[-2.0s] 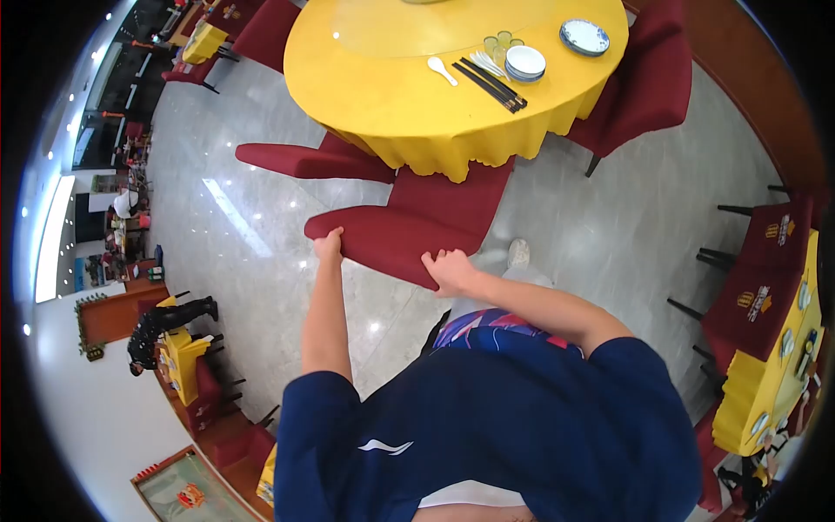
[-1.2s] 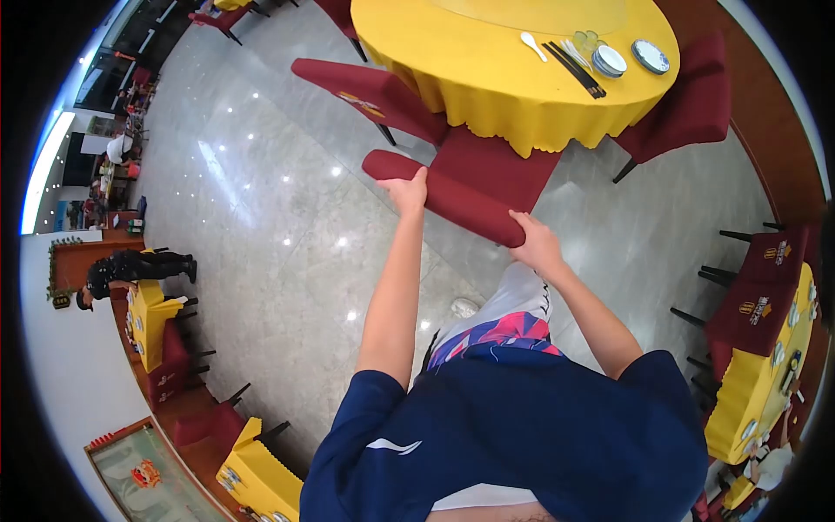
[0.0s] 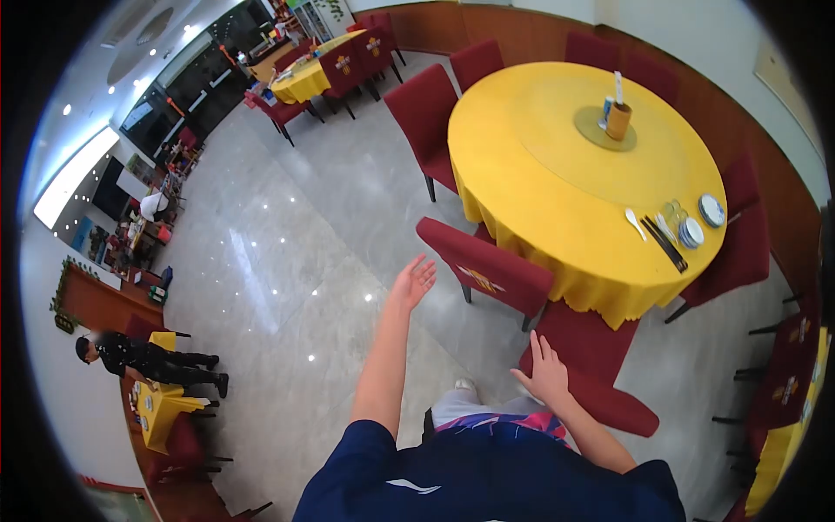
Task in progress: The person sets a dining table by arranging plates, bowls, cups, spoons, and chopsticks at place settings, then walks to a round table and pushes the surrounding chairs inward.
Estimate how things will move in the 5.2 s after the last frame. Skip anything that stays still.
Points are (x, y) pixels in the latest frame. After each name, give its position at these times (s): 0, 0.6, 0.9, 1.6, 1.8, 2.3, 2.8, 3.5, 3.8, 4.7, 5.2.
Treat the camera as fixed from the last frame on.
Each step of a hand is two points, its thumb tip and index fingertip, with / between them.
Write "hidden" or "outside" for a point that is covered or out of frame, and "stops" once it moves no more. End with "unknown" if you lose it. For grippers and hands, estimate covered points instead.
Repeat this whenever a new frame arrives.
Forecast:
red covered dining chair: (485, 268) (495, 266) (487, 260) (467, 297) (469, 293) (449, 271) (453, 249) stops
left hand: (416, 260)/(425, 256) (438, 218)/(434, 220) (431, 212)/(432, 211) (403, 249)/(405, 249) (405, 248)/(405, 247) (393, 225)/(400, 229) (352, 134)/(355, 139) (362, 95)/(368, 101) (389, 77)/(394, 84) (440, 65)/(450, 70) (438, 64)/(445, 69)
right hand: (518, 372)/(537, 332) (528, 289)/(543, 261) (522, 278)/(529, 257) (483, 326)/(498, 305) (475, 328)/(492, 303) (402, 277)/(409, 249) (378, 215)/(384, 216) (375, 99)/(390, 100) (382, 93)/(404, 91) (394, 97)/(409, 93) (392, 93)/(404, 94)

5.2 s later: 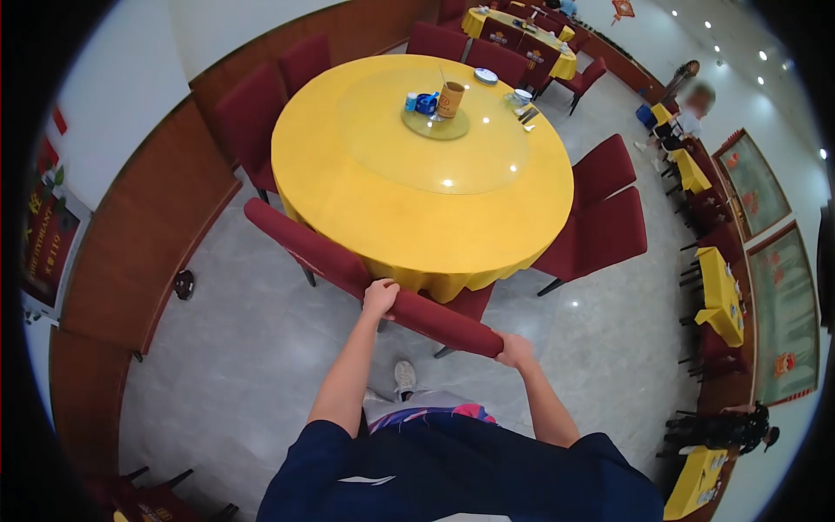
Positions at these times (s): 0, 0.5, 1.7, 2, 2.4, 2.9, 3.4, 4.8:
red covered dining chair: (444, 321) (423, 362) stops
red covered dining chair: (309, 248) (309, 248) (303, 243) (307, 251) (290, 287) (297, 306) (283, 269) (283, 269)
left hand: (397, 287)/(392, 279) (370, 350)/(367, 339) (250, 197)/(250, 216) (264, 202)/(268, 211) (234, 248)/(243, 251) (196, 229)/(205, 233) (177, 147)/(183, 151) (258, 70)/(261, 79)
right hand: (499, 356)/(495, 332) (486, 410)/(478, 384) (334, 269)/(343, 244) (340, 267)/(345, 250) (317, 314)/(318, 292) (307, 337)/(328, 321) (235, 188)/(243, 188) (222, 129)/(240, 126)

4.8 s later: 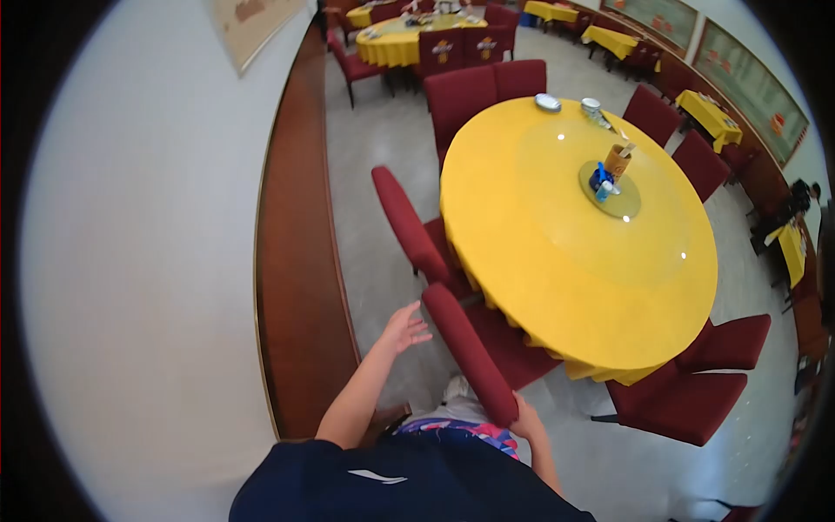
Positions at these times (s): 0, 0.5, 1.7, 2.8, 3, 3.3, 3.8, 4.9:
red covered dining chair: (476, 352) (477, 351) (444, 373) (432, 388) stops
red covered dining chair: (415, 232) (415, 232) (415, 232) (407, 210) (404, 211) (396, 223) (363, 222) (393, 182)
left hand: (417, 302)/(416, 306) (445, 282)/(446, 294) (416, 316)/(409, 330) (395, 172)/(397, 182) (397, 173)/(396, 183) (389, 179)/(388, 190) (352, 179)/(348, 193) (426, 69)/(428, 77)
right hand: (499, 423)/(514, 391) (513, 415)/(522, 410) (478, 427)/(480, 431) (441, 230)/(444, 248) (430, 238)/(436, 245) (422, 250)/(425, 261) (365, 269)/(367, 290) (430, 77)/(436, 89)

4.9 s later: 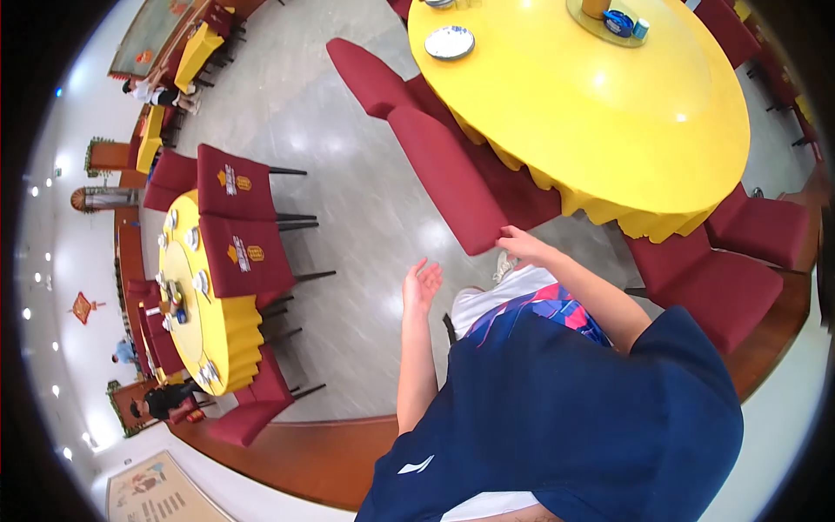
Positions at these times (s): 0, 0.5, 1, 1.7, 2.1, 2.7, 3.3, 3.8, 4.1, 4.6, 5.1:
red covered dining chair: (457, 180) (459, 186) (460, 191) (422, 230) (416, 217) (422, 230) stops
red covered dining chair: (374, 81) (374, 81) (374, 81) (374, 81) (374, 81) (381, 92) (373, 126) (368, 140) (368, 132) (375, 149) (375, 149)
left hand: (416, 262)/(425, 258) (402, 105)/(410, 117) (414, 115)/(418, 121) (357, 156)/(366, 166) (315, 56)/(329, 67) (336, 32)/(343, 42) (329, 63)/(338, 67) (289, 57)/(300, 63) (292, 39)/(298, 41) (299, 23)/(304, 25) outside
right hand: (497, 244)/(502, 232) (503, 225)/(509, 238) (494, 235)/(488, 234) (443, 286)/(438, 278) (363, 171)/(384, 181) (389, 87)/(387, 94) (370, 114)/(381, 119) (308, 128)/(322, 136) (310, 100)/(315, 112) (373, 2)/(379, 6) outside/(423, 3)

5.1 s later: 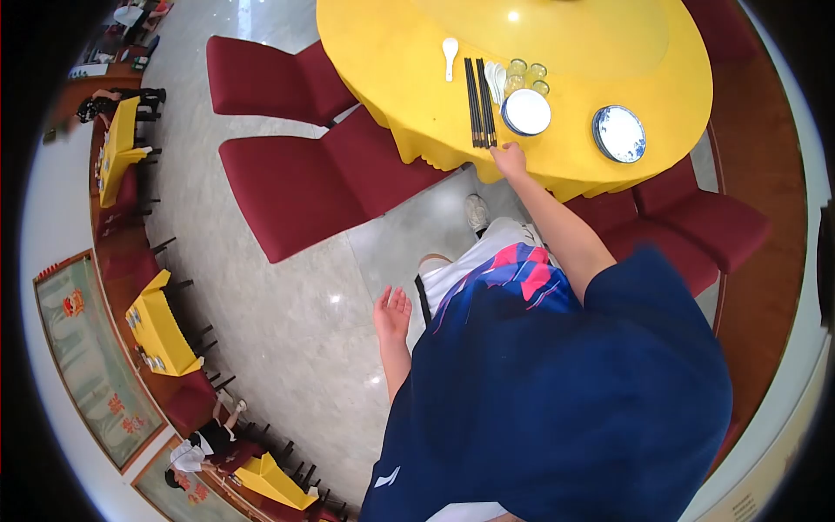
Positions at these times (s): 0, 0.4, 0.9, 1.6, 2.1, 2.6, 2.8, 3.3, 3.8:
bunch of black chopsticks: (480, 103) (479, 100) (482, 84) hidden hidden hidden hidden hidden hidden
left hand: (382, 294)/(389, 286) (352, 242)/(363, 237) (346, 305)/(351, 304) (380, 360)/(385, 359) (302, 398)/(306, 388) (299, 406)/(305, 403) (288, 407)/(292, 404) (229, 432)/(231, 429) (249, 429)/(252, 429)
right hand: (488, 146)/(504, 145) (473, 142)/(500, 133) (469, 126)/(485, 130) (378, 151)/(393, 148) (294, 258)/(299, 256) (213, 348)/(216, 345) (210, 379)/(212, 377) (208, 355)/(210, 353) (194, 406)/(195, 405)

